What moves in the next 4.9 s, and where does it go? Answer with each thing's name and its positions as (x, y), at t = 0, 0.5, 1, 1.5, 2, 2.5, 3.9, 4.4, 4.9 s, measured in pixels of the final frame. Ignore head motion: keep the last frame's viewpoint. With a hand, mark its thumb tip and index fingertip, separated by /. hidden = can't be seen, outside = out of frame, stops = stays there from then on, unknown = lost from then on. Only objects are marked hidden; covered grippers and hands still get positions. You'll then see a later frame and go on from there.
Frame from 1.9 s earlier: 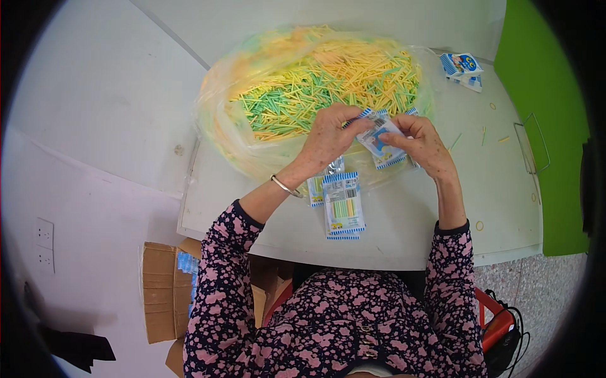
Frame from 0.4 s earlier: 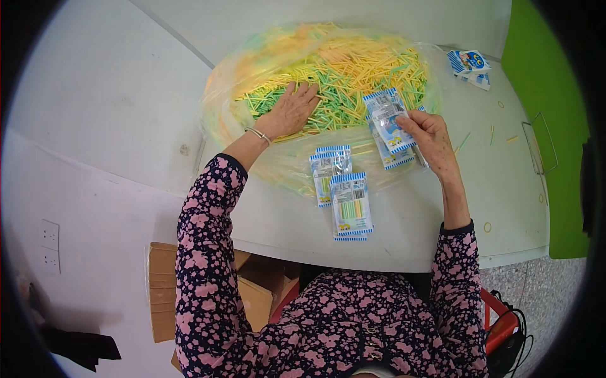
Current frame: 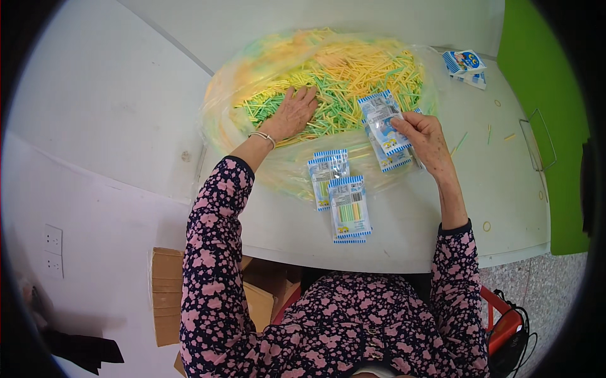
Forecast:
blue and white plastic packet: (383, 123) (386, 113) (337, 60) (327, 67) (354, 102) (349, 112) (349, 120) (345, 108) (346, 108)
bunch of yellow and green sticks: hidden hidden (325, 102) (326, 111) (304, 85) (297, 77) (320, 84) (343, 110) (345, 113)
left hand: (309, 111)/(312, 103) (300, 104)/(300, 95) (332, 99)/(336, 110) (333, 95)/(340, 99) (309, 77)/(318, 85) (303, 66)/(311, 74) (329, 86)/(343, 84) (322, 76)/(325, 71) (322, 72)/(341, 82)
right hand: (394, 123)/(392, 130) (394, 114)/(390, 123) (344, 64)/(336, 67) (333, 71)/(328, 75) (362, 99)/(361, 105) (356, 112)/(358, 121) (356, 120)/(355, 128) (352, 107)/(347, 110) (355, 108)/(346, 106)

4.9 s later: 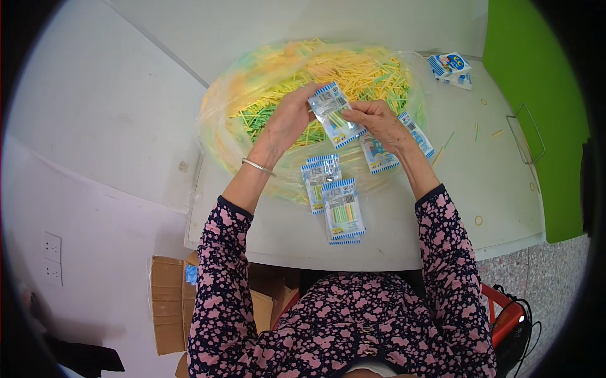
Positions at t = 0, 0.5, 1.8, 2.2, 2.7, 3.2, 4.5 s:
blue and white plastic packet: (336, 114) (338, 117) (319, 158) (325, 178) stops
blue and white plastic packet: (380, 151) (380, 151) (380, 151) (381, 144) (376, 144) (362, 148) (368, 132)
bunch of yellow and green sticks: (336, 119) (340, 121) (322, 164) (325, 179) stops
left hand: (313, 82)/(331, 90) (333, 106)/(330, 83) (328, 153)/(323, 137) (331, 149)/(325, 129) (369, 128)/(363, 122) (356, 134)/(351, 137) (295, 141)/(295, 127)
right hand: (345, 115)/(337, 113) (346, 116)/(338, 112) (391, 139)/(404, 131) (389, 142)/(395, 130) (380, 139)/(385, 125) (367, 141)/(372, 145) (381, 129)/(383, 139)

